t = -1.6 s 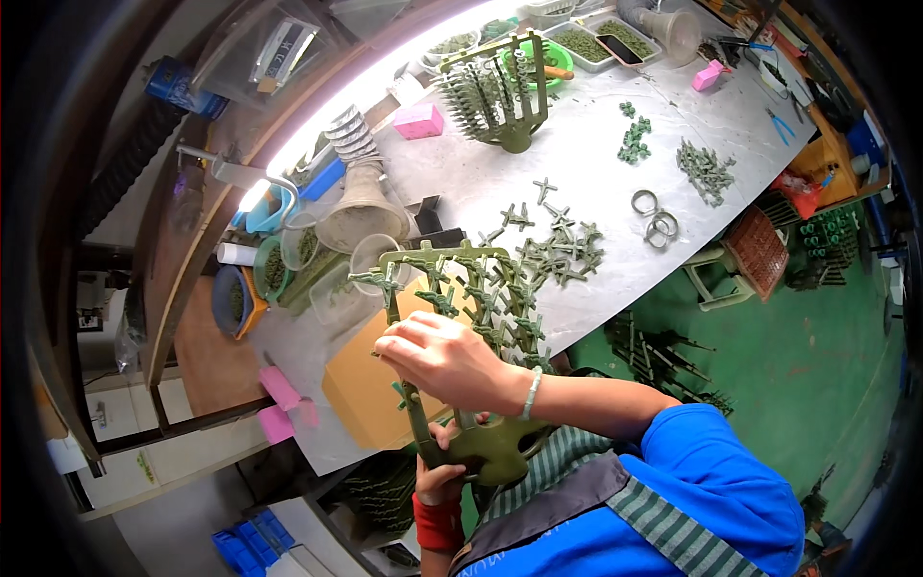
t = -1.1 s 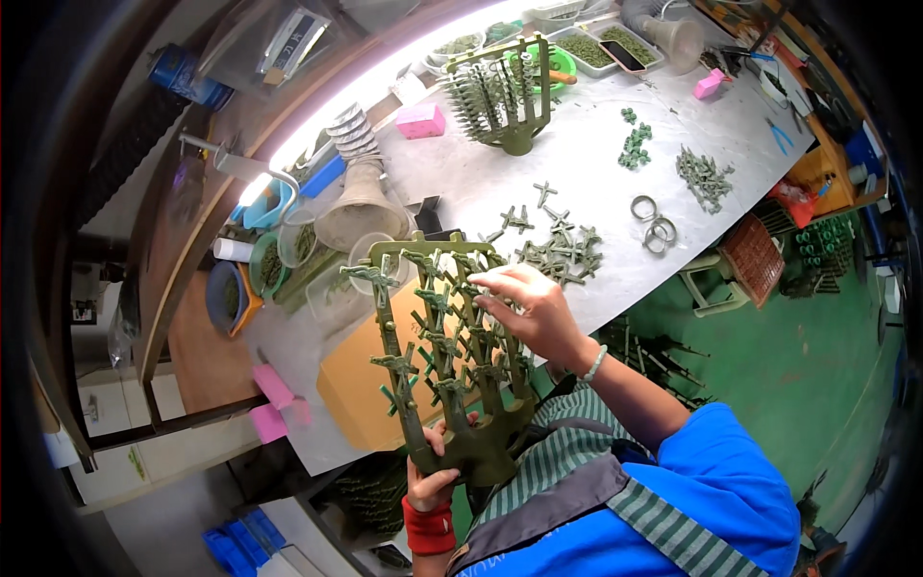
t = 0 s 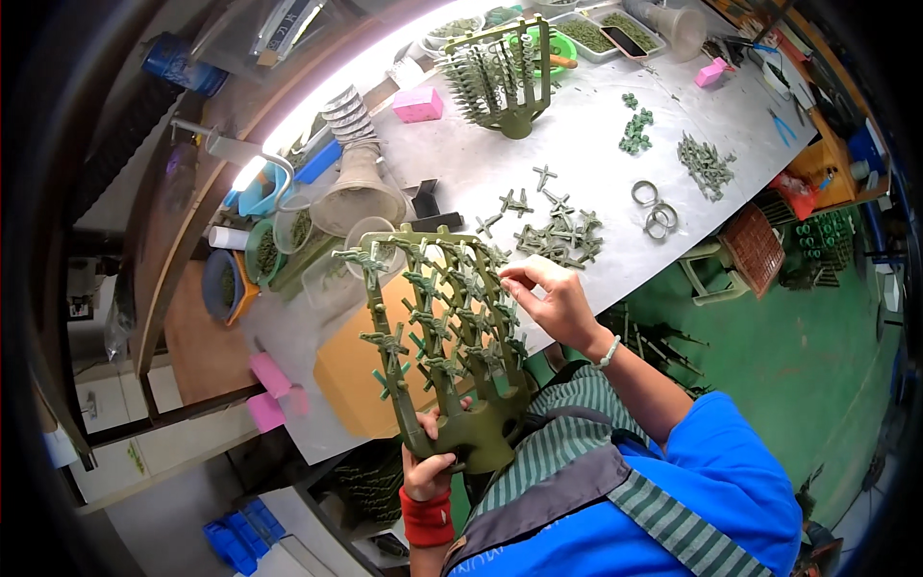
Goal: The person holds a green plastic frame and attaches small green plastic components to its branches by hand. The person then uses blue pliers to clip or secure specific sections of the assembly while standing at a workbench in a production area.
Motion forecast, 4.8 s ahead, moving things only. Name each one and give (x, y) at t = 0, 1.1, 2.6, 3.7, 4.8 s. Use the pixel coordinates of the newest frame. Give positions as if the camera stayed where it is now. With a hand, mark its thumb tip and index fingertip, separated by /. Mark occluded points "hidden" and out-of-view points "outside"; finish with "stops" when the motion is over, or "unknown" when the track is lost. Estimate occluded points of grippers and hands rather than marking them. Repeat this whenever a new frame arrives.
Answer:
rectangular green branched frame with cross pieces: (447, 339) (439, 338) (467, 337) (518, 262) (685, 504)
left hand: (448, 462)/(435, 432) (451, 460)/(436, 428) (474, 452)/(471, 422) (536, 381)/(532, 344) (581, 530)/(623, 522)
right hand: (510, 285)/(505, 276) (512, 344)/(505, 335) (481, 319)/(479, 306) (534, 367)/(526, 355) (612, 525)/(600, 515)

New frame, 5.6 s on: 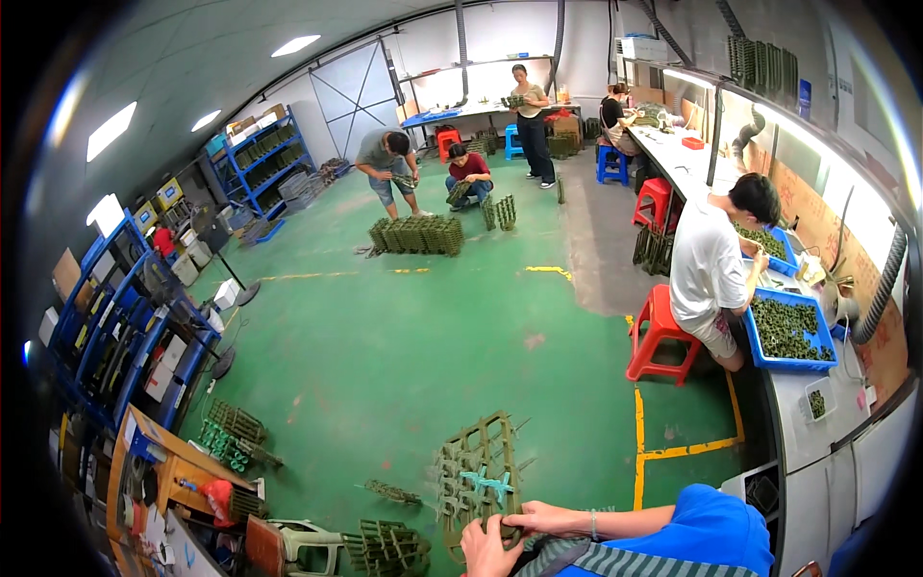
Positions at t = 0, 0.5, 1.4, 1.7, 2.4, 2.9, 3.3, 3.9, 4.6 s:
rectangular green branched frame with cross pieces: (479, 480) (485, 407) (484, 261) (481, 230) (470, 192) (478, 163) (479, 161) (453, 160) (428, 164)
left hand: (518, 538)/(498, 518) (508, 467)/(501, 437) (501, 325)/(498, 299) (499, 281)/(497, 254) (473, 221)/(474, 208) (466, 145)/(468, 137) (465, 146)/(464, 143) (438, 152)/(437, 152) (418, 165)/(416, 163)
right hand: (502, 521)/(515, 533) (497, 440)/(496, 445) (500, 306)/(503, 302) (498, 260)/(498, 256) (483, 212)/(483, 212) (506, 190)/(505, 189) (507, 180)/(505, 179) (481, 166)/(482, 166) (475, 196)/(475, 200)

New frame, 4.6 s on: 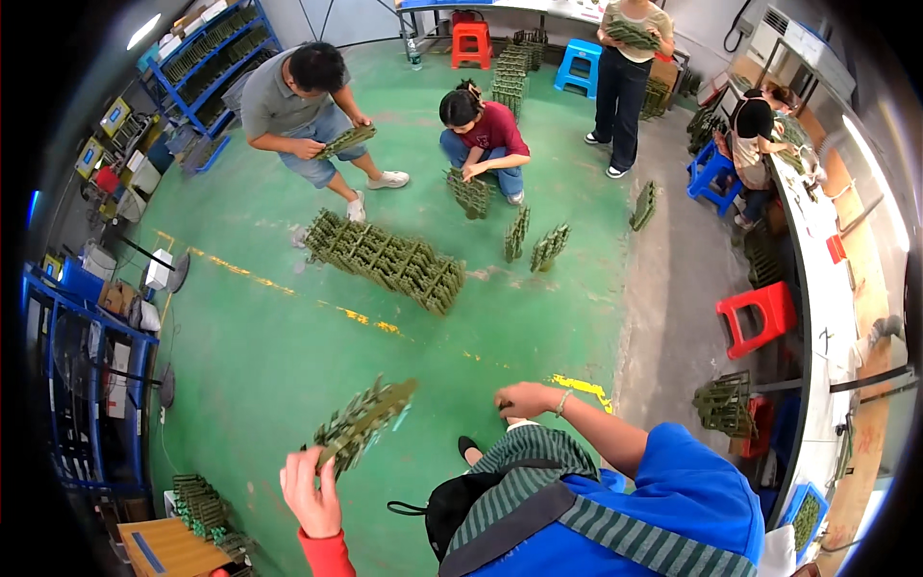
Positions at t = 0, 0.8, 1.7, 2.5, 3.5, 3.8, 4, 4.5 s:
rectangular green branched frame with cross pieces: (363, 423) (387, 481) (453, 463) (476, 467) (469, 341) (443, 398) (431, 431) (434, 443)
left hand: (328, 463)/(319, 454) (369, 494)/(357, 493) (433, 481)/(418, 482) (470, 478)/(460, 475) (467, 362)/(460, 358) (446, 419)/(437, 418) (436, 451)/(426, 450) (435, 463)/(426, 464)
right hand: (502, 418)/(499, 405) (599, 396)/(602, 399) (634, 340)/(635, 346) (636, 346)/(638, 350) (579, 302)/(583, 307) (496, 259)/(501, 264) (464, 246)/(467, 252) (443, 230)/(449, 238)

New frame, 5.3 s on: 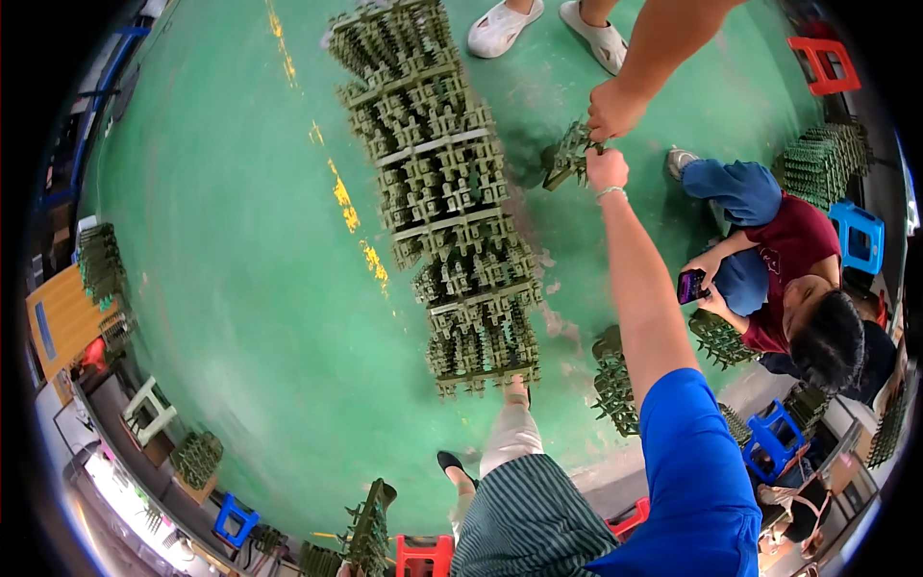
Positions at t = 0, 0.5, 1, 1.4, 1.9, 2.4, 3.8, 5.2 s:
rectangular green branched frame with cross pieces: (368, 531) (371, 541) outside outside outside (233, 516) (184, 499) hidden
tapered green branched frame with cross pieces: (570, 154) (600, 209) outside outside (230, 548) (215, 535) (170, 546) outside
left hand: (355, 569)/(349, 557) (367, 571)/(359, 563) outside outside outside (234, 516)/(229, 510) (198, 516)/(203, 511) outside/(195, 574)
right hand: (586, 147)/(594, 159) (639, 215)/(651, 215) outside outside (227, 532)/(225, 529) (220, 540)/(219, 540) (175, 550)/(173, 549) (162, 550)/(160, 548)

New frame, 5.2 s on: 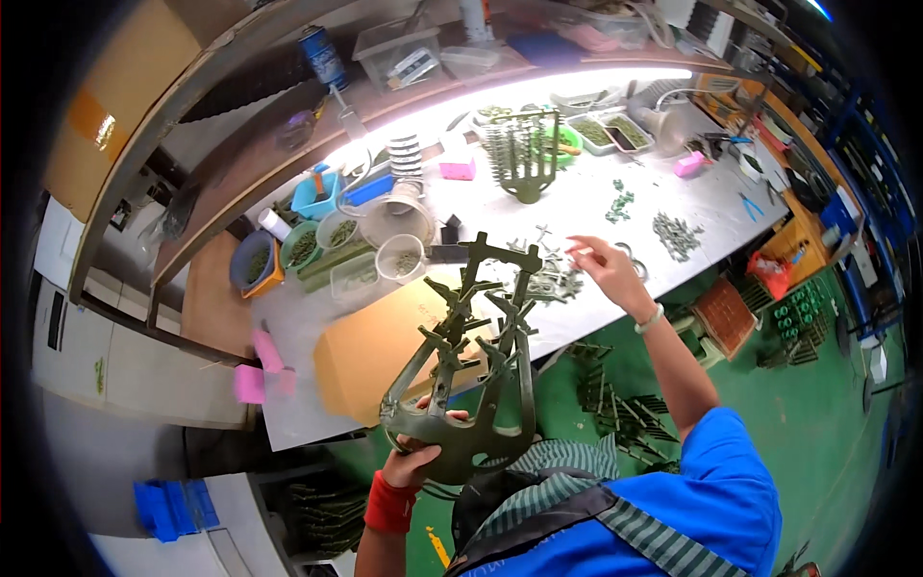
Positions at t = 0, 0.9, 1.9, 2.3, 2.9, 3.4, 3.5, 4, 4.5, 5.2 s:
tapered green branched frame with cross pieces: (469, 368) (458, 304) (459, 297) (467, 286) (463, 300) (467, 305) (468, 305) (470, 303) (472, 305) (484, 305)
left hand: (434, 454)/(437, 399) (454, 378)/(439, 350) (463, 367)/(447, 343) (461, 366)/(467, 333) (407, 351)/(406, 341) (468, 367)/(451, 344) (473, 368)/(455, 345) (487, 368)/(466, 346) (494, 369)/(471, 346) (506, 355)/(486, 334)
right hand: (575, 255)/(568, 236) (482, 269)/(484, 267) (502, 307)/(501, 307) (488, 311)/(476, 322) (521, 313)/(500, 310) (512, 317)/(494, 314) (511, 317)/(493, 315) (506, 319)/(490, 309) (503, 324)/(486, 315) (508, 333)/(490, 325)

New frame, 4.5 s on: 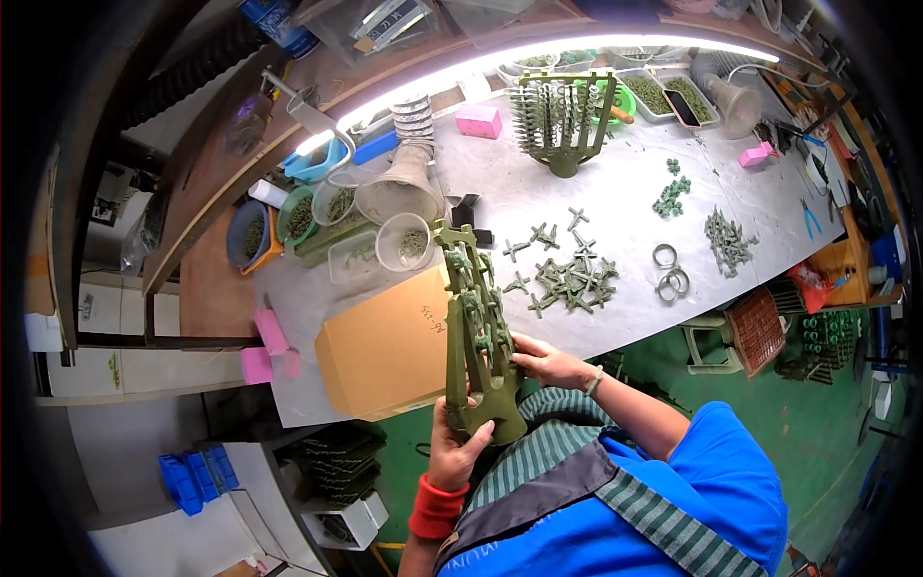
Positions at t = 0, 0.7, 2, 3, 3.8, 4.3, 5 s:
tapered green branched frame with cross pieces: (477, 339) (492, 338) (583, 508) outside outside outside (575, 566)
left hand: (492, 430)/(468, 402) (506, 420)/(487, 394) (561, 506)/(568, 502) outside outside outside (525, 553)/(537, 542)
right hand: (512, 358)/(495, 337) (518, 365)/(499, 345) (576, 533)/(573, 528) outside outside outside outside

